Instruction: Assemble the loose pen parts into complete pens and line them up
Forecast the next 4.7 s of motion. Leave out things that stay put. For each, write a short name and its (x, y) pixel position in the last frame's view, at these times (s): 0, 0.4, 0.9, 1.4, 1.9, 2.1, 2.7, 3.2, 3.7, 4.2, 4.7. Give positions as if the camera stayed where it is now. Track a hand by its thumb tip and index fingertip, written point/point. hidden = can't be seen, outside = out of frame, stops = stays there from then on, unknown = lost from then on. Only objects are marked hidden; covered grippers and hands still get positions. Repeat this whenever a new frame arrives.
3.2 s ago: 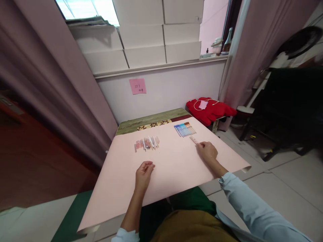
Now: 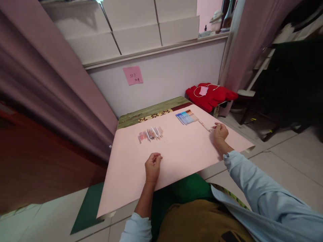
right hand: (220, 125)/(216, 124) (216, 124)/(214, 125) (215, 125)/(213, 125) (211, 125)/(208, 128) (209, 124)/(207, 129) (209, 124)/(207, 129) (212, 122)/(207, 129) (217, 122)/(216, 127) (211, 126)/(210, 129) (209, 127)/(209, 130) (191, 132)/(192, 135)

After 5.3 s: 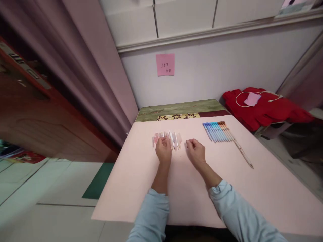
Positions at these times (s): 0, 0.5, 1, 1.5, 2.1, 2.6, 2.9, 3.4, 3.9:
right hand: (188, 141)/(187, 144) (185, 142)/(185, 147) (185, 142)/(185, 146) (175, 134)/(178, 137) (176, 135)/(176, 135) (178, 135)/(178, 137) (182, 146)/(181, 147) (179, 146)/(181, 148) (179, 144)/(182, 147)

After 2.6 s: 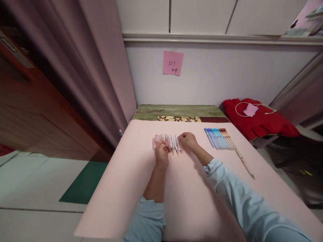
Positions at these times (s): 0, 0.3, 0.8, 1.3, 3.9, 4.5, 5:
white pen refill: (161, 142) (163, 140) (169, 143) (170, 142) (162, 142) (166, 142) (161, 141)
left hand: (167, 144)/(164, 144) (169, 140)/(166, 144) (175, 144)/(175, 146) (177, 144)/(175, 144) (170, 142)/(167, 142) (173, 144)/(172, 141) (169, 141)/(167, 139)
right hand: (181, 138)/(180, 141) (185, 151)/(183, 151) (182, 151)/(183, 152) (181, 149)/(183, 151) (186, 150)/(186, 152) (186, 151)/(186, 152) (190, 152)/(189, 153)

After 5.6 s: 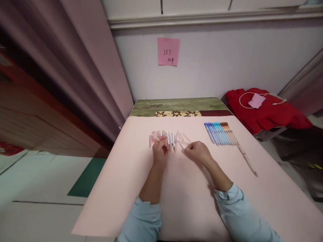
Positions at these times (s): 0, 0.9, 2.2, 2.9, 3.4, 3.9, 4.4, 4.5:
white pen refill: (158, 139) (165, 139) (165, 139) (173, 137) (172, 144) (174, 142) (174, 141) hidden
translucent pink pen barrel: (182, 146) (186, 155) (181, 147) (182, 144) (179, 148) (180, 146) (180, 145) (179, 143)
left hand: (167, 143)/(165, 138) (166, 135)/(162, 143) (166, 136)/(163, 143) (171, 139)/(171, 139) (167, 137)/(165, 136) (166, 137)/(166, 136) (168, 138)/(168, 138) (170, 138)/(169, 139)
right hand: (188, 151)/(190, 155) (198, 137)/(197, 139) (182, 150)/(183, 150) (181, 145)/(182, 147) (180, 149)/(181, 152) (182, 148)/(183, 151) (181, 147)/(182, 149) (181, 146)/(182, 145)

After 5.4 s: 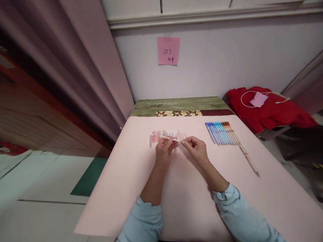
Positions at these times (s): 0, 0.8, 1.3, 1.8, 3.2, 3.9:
pink pen top section: (165, 137) (164, 137) (164, 136) (165, 137) (172, 132) (172, 132)
left hand: (173, 139)/(171, 139) (172, 138)/(170, 139) (172, 139)/(170, 139) (172, 139)/(170, 139) (179, 138)/(178, 136) (179, 138)/(177, 135)

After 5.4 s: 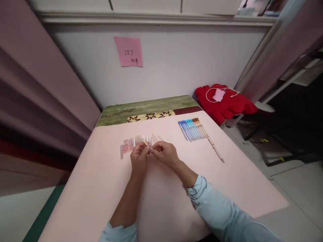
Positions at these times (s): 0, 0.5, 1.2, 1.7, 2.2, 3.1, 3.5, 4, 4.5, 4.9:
translucent pink pen barrel: (149, 147) (178, 141) (215, 150) (215, 152) stops
pink pen top section: (143, 140) (174, 134) (211, 143) (211, 145) stops
left hand: (150, 146)/(147, 145) (148, 148)/(147, 144) (147, 148)/(151, 148) (128, 150)/(131, 147) (122, 151)/(123, 148) (122, 150)/(122, 146) (117, 146)/(120, 145) (130, 143)/(130, 142) (152, 146)/(150, 144) (151, 146)/(149, 148)
right hand: (151, 150)/(153, 151) (180, 146)/(181, 146) (217, 152)/(219, 156) (197, 150)/(199, 147) (157, 146)/(157, 148) (156, 146)/(155, 148) (157, 142)/(156, 145) stops

